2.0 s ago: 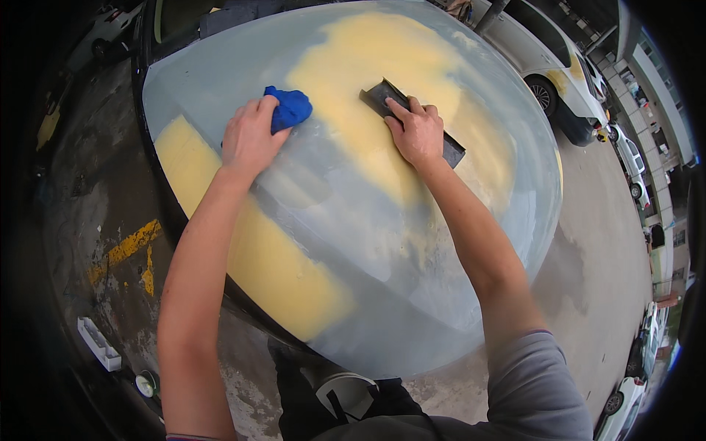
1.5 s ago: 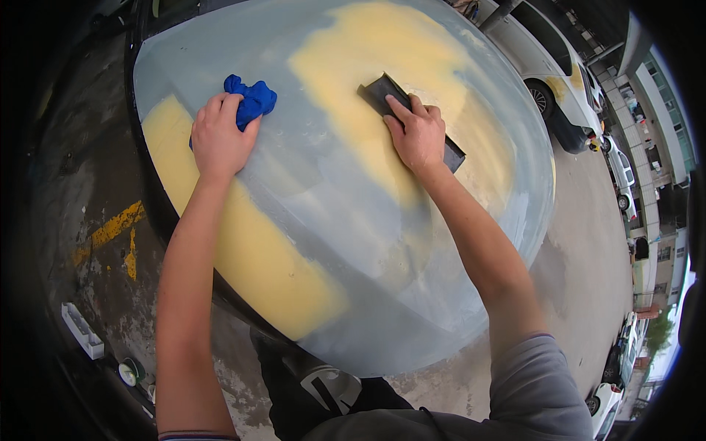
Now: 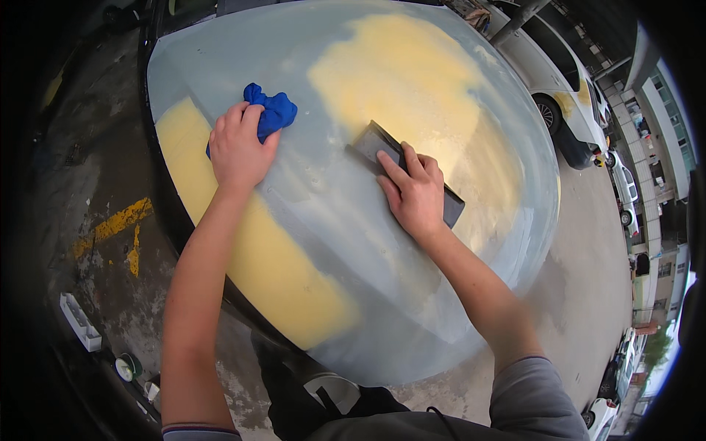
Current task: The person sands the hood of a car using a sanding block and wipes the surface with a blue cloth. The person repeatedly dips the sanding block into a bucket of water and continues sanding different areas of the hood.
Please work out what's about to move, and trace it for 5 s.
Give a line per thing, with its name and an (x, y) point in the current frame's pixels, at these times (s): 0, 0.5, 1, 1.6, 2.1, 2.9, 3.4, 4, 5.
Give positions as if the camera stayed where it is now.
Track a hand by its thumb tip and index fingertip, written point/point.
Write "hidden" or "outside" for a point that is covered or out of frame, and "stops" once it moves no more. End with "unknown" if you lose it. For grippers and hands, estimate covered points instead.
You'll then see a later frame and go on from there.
black sanding block: (408, 174) (401, 194) (401, 201) (424, 162) (432, 156) (432, 222) (425, 220) (402, 176) (407, 192)
right hand: (390, 177)/(389, 152) (382, 183)/(378, 159) (382, 200)/(377, 176) (405, 165)/(402, 142) (414, 159)/(412, 135) (411, 233)/(407, 210) (403, 233)/(400, 210) (381, 191)/(374, 167) (387, 203)/(381, 178)

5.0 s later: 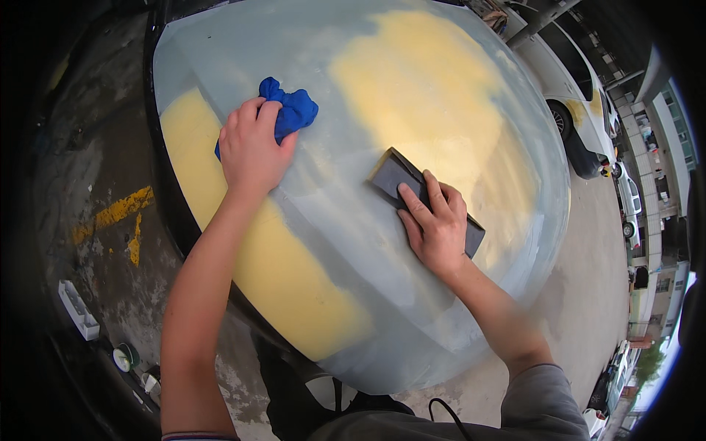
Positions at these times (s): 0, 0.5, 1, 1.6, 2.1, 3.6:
black sanding block: (427, 204) (441, 216) (447, 228) (465, 170) (453, 137) (492, 326)
blue cloth: (276, 114) (281, 112) (278, 112) (286, 110) (290, 110) (378, 51)
left hand: (286, 130)/(276, 107) (289, 127)/(278, 105) (285, 125)/(274, 103) (293, 126)/(282, 104) (296, 124)/(287, 103) (402, 58)/(389, 40)
right hand: (404, 213)/(401, 188) (421, 227)/(418, 202) (424, 238)/(423, 215) (446, 171)/(448, 147) (431, 133)/(432, 111) (515, 324)/(501, 316)

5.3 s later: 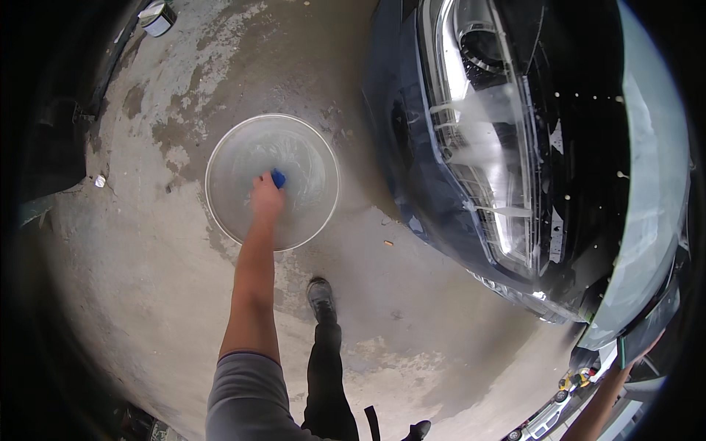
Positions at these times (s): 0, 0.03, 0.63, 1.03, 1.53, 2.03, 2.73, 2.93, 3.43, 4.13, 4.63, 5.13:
black sanding block: (650, 325) (652, 327) (630, 310) (627, 294) (639, 293) (637, 301) (641, 301) (643, 297) (643, 294) (676, 215) (672, 219) (679, 191)
blue cloth: (276, 179) (282, 183) (268, 226) hidden hidden hidden (665, 230) (664, 214) (656, 96) (661, 133) hidden hidden
left hand: (282, 198)/(272, 181) (285, 199)/(277, 183) (256, 217)/(250, 212) unknown
right hand: (658, 319)/(662, 297) (659, 318)/(665, 297) (649, 316)/(642, 291) (640, 298)/(635, 282) (648, 295)/(644, 284) (646, 305)/(638, 293) (649, 303)/(641, 295) (650, 300)/(644, 295) (650, 294)/(647, 286) (667, 215)/(678, 199) (667, 207)/(676, 189) (673, 179)/(679, 161)

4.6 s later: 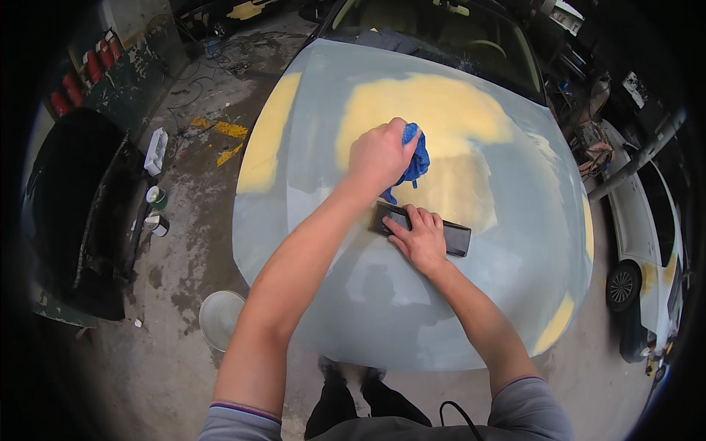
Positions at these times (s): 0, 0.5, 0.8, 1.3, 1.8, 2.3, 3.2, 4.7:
black sanding block: (421, 229) (409, 205) (403, 231) (400, 233) (398, 226) (391, 198) (402, 202) (407, 146)
blue cloth: (409, 158) (299, 188) (274, 204) (276, 202) (280, 199) (284, 196) (304, 175) (516, 256)
left hand: (417, 137)/(401, 137) (307, 189)/(294, 170) (292, 214)/(276, 192) (294, 212)/(278, 192) (297, 210)/(281, 190) (300, 209)/(285, 190) (301, 173)/(295, 160) (421, 167)/(423, 146)
right hand: (393, 232)/(387, 214) (385, 209)/(378, 192) (381, 234)/(372, 217) (380, 238)/(365, 226) (376, 236)/(363, 222) (366, 201)/(357, 187) (367, 199)/(364, 174) (508, 258)/(524, 259)

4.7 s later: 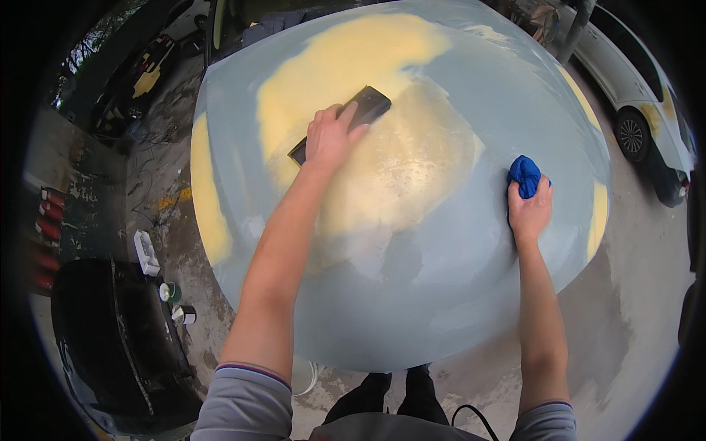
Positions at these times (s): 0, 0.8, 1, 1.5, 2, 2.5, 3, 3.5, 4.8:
black sanding block: (340, 126) (350, 150) (359, 163) (360, 196) (360, 217) (355, 200) (351, 150) (331, 131) (361, 200)
blue cloth: (525, 178) (531, 179) (536, 179) (541, 182) (545, 181) (542, 180) (533, 177) (525, 172) (470, 129)
left hand: (368, 139)/(358, 115) (368, 162)/(364, 134) (374, 179)/(369, 150) (373, 204)/(368, 173) (375, 216)/(373, 186) (371, 199)/(371, 171) (366, 161)/(361, 133) (358, 147)/(351, 122) (381, 213)/(377, 182)
right hand: (517, 184)/(535, 176) (521, 180)/(539, 172) (525, 184)/(543, 177) (527, 184)/(546, 176) (532, 183)/(550, 177) (530, 181)/(549, 177) (521, 179)/(540, 173) (518, 176)/(538, 170) (469, 138)/(461, 116)

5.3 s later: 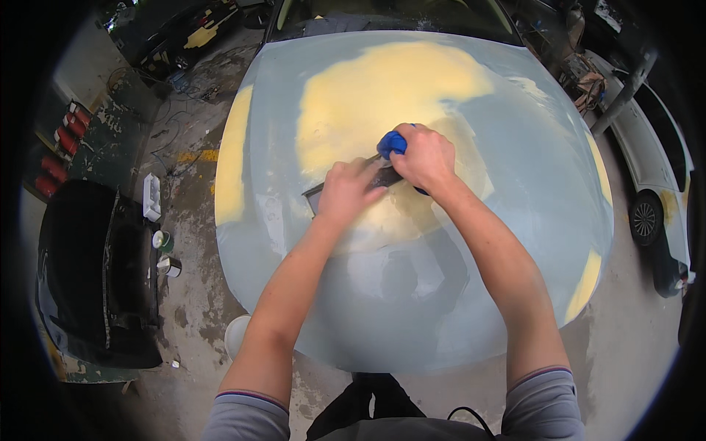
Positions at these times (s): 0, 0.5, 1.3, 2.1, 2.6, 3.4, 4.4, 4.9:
black sanding block: (355, 186) (360, 180) (371, 193) (357, 180) (380, 222) (374, 228) (360, 180) (364, 157)
blue cloth: (398, 148) (523, 178) stops
left hand: (379, 194)/(377, 168) (375, 191)/(365, 159) (356, 181)/(353, 184) (350, 164)/(343, 173) (364, 195)/(358, 204) (362, 201)/(354, 210) (350, 157)/(342, 168) (355, 144)/(349, 157)
right hand: (404, 152)/(405, 140) (387, 193)/(371, 151) (375, 213)/(366, 185) (361, 205)/(352, 183) (373, 234)/(364, 213) (369, 244)/(361, 222) (359, 199)/(350, 176) (369, 184)/(362, 166)

